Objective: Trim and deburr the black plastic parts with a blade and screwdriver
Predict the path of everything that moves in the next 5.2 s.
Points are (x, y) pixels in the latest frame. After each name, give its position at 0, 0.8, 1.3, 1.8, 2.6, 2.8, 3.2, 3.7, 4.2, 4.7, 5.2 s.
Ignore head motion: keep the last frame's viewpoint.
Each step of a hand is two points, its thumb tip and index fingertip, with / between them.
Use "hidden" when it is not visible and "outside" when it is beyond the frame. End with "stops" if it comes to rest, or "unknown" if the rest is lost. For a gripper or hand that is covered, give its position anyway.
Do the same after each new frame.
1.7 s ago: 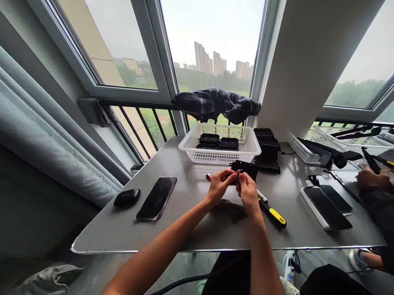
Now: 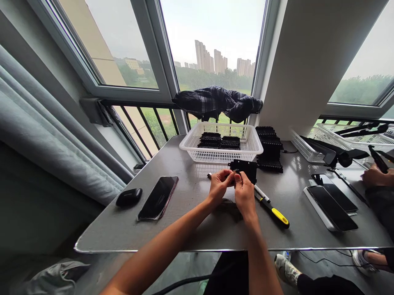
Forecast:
black plastic plate: (245, 169) (240, 171) (240, 171) (242, 169) (248, 173) (247, 173) (246, 173) (240, 167) (233, 164) (245, 168) (245, 169)
green lighter: hidden (262, 175) (258, 165) (253, 172) (246, 186) (247, 185) (249, 185) (248, 186) (255, 177) (274, 179) (262, 182)
left hand: (237, 175)/(233, 177) (237, 179)/(227, 165) (236, 177)/(236, 170) (237, 179)/(235, 172) (235, 181)/(239, 176) (234, 181)/(238, 175) (234, 180)/(237, 174) (235, 177)/(233, 171) (232, 173)/(231, 168) (235, 172)/(238, 175) (236, 173)/(234, 171)
right hand: (236, 174)/(234, 183) (253, 170)/(254, 173) (248, 162)/(252, 166) unknown

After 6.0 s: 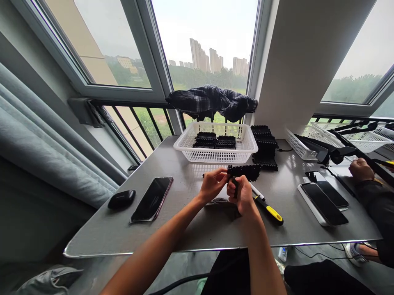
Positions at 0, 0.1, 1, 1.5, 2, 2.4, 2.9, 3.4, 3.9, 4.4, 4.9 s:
black plastic plate: (244, 172) (244, 172) (243, 173) (243, 173) (240, 169) (238, 170) (235, 177) (236, 173) (237, 170) (242, 172) (242, 173)
green lighter: (236, 188) (236, 188) (257, 184) (248, 185) (248, 182) (252, 179) (257, 176) (249, 179) (240, 183) (240, 186) (245, 183)
left hand: (232, 176)/(231, 176) (231, 176)/(231, 176) (230, 175)/(230, 175) (230, 176)/(231, 174) (229, 173)/(228, 172) (233, 178)/(224, 160) (229, 171)/(231, 167) (231, 174)/(230, 167) (230, 175)/(231, 168) stops
right hand: (236, 179)/(235, 187) (237, 179)/(236, 187) (260, 177)/(259, 184) (249, 177)/(249, 185) (250, 170)/(247, 182) unknown

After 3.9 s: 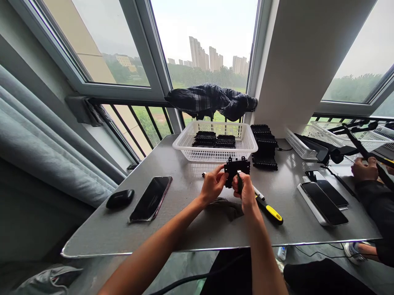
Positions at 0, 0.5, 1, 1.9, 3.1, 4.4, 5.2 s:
green lighter: (239, 183) (239, 185) (244, 183) (255, 182) (250, 182) stops
left hand: (230, 174)/(230, 168) (229, 179)/(233, 169) (229, 179)/(233, 169) (223, 169)/(221, 163) (230, 173)/(225, 166) stops
right hand: (240, 173)/(237, 184) (240, 176)/(239, 184) (247, 174)/(245, 182) (248, 169)/(249, 176) (254, 169)/(249, 180) (253, 173)/(251, 183) (254, 169)/(250, 179)

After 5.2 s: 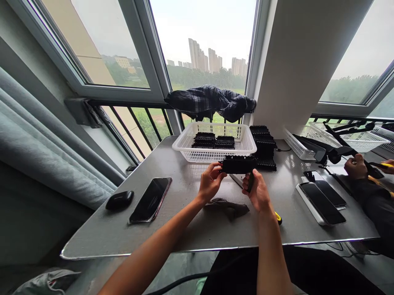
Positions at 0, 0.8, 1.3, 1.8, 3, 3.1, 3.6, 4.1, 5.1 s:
black plastic plate: (239, 165) (234, 174) (218, 154) (217, 154) (233, 170) (232, 169) (230, 166) (226, 177) (249, 190)
green lighter: (251, 182) (257, 178) (251, 173) (246, 183) (230, 192) stops
left hand: (227, 173)/(223, 167) (230, 172)/(227, 169) (211, 165)/(205, 162) (209, 164)/(204, 162) (220, 175)/(221, 179) (219, 174)/(220, 179) (215, 177)/(222, 172) (219, 189)/(220, 180) unknown
right hand: (253, 169)/(249, 179) (243, 173)/(253, 186) (253, 175)/(250, 174) (246, 182)/(245, 180) (257, 167)/(245, 173) (252, 168)/(244, 174) (246, 172)/(245, 168) (245, 179)/(241, 176) (267, 208)/(263, 204)

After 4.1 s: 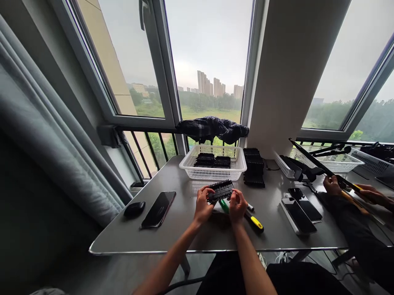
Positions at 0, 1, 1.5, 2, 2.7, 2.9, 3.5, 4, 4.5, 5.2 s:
black plastic plate: (220, 192) (238, 203) (238, 203) (238, 203) (225, 168) (219, 159) (218, 148) (215, 152) (223, 148) (221, 149)
metal file with yellow and black handle: (252, 220) (252, 220) (252, 220) (252, 220) (252, 220) (239, 205) (246, 184) (243, 176) (234, 140) (226, 139)
right hand: (233, 193)/(231, 191) (249, 215)/(248, 213) (245, 217)/(246, 218) (246, 211)/(247, 214) (237, 185)/(240, 179) (243, 216)/(241, 210) (249, 194)/(247, 198) (247, 187)/(245, 194) (240, 147)/(240, 156) (231, 148)/(237, 156)

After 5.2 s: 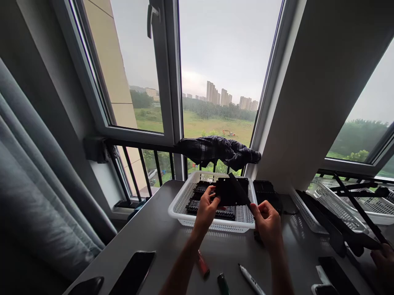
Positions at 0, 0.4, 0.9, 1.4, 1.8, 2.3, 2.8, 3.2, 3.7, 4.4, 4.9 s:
metal file with yellow and black handle: (247, 201) (252, 200) (254, 198) (255, 198) (257, 197) (254, 197) (255, 198) (251, 201) (247, 203) (249, 202) (251, 199)
left hand: (223, 196)/(221, 190) (226, 197)/(223, 190) (227, 198)/(223, 189) (226, 196)/(221, 188) (222, 196)/(218, 187) (226, 197)/(221, 188) (226, 197)/(222, 190) (226, 197)/(223, 191) (230, 201)/(227, 192) (229, 201)/(226, 192) (225, 201)/(223, 190)
right hand: (251, 205)/(258, 217) (254, 204)/(261, 215) (255, 202)/(259, 212) (259, 202)/(261, 210) (261, 200)/(262, 209) (256, 201)/(259, 209) (258, 202)/(261, 210) (257, 204)/(261, 214) (252, 204)/(258, 215) (253, 205)/(260, 217) (256, 203)/(260, 213)

